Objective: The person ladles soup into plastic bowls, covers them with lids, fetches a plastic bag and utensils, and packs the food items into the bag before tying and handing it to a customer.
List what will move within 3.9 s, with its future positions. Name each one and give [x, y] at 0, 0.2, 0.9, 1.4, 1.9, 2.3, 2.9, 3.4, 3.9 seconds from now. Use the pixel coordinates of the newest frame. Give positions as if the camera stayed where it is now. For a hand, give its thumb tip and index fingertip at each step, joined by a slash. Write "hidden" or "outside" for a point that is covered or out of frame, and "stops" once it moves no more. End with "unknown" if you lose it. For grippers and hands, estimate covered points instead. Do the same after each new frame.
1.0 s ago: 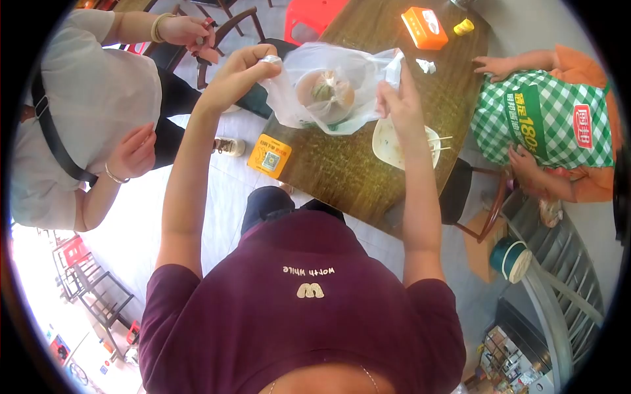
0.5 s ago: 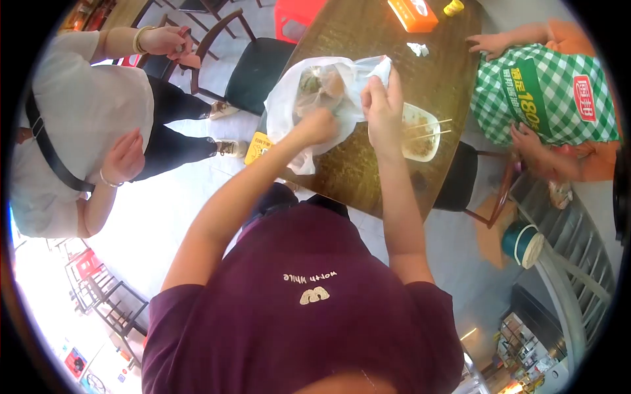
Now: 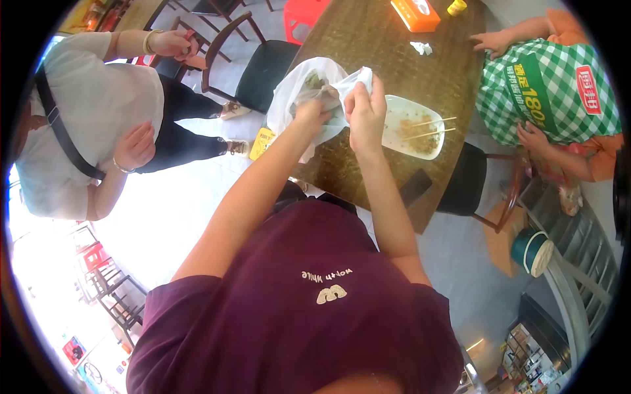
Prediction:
white plastic bag with takeaway food: [311, 97] [313, 98] [319, 90] [313, 81] [312, 76] [313, 69] [306, 78] [315, 79] [320, 78]
left hand: [323, 101]/[322, 97] [325, 101]/[323, 96] [323, 101]/[319, 97] [245, 64]/[245, 73] [316, 22]/[332, 8] [303, 31]/[303, 22] [310, 31]/[319, 50] [290, 30]/[295, 38] [300, 23]/[296, 30]
right hand: [360, 82]/[358, 72] [362, 83]/[361, 72] [378, 62]/[377, 47] [389, 31]/[387, 23] [296, 46]/[294, 25] [313, 22]/[307, 38] [314, 48]/[314, 40] [349, 85]/[357, 91] [378, 85]/[366, 95]

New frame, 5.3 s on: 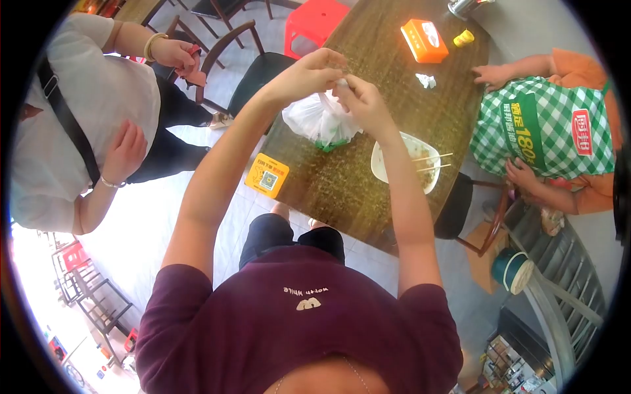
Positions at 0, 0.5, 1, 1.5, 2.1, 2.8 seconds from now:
white plastic bag with takeaway food: [320, 120] [318, 123] [231, 144] [203, 157] [159, 154] [159, 154]
left hand: [339, 72]/[340, 68] [315, 79]/[312, 96] [200, 135]/[202, 131] [145, 147]/[150, 137] [121, 167]/[119, 158] [205, 154]/[209, 148]
right hand: [340, 87]/[338, 91] [327, 74]/[327, 81] [232, 67]/[228, 61] [172, 85]/[165, 85] [172, 79]/[161, 74] [365, 181]/[356, 180]

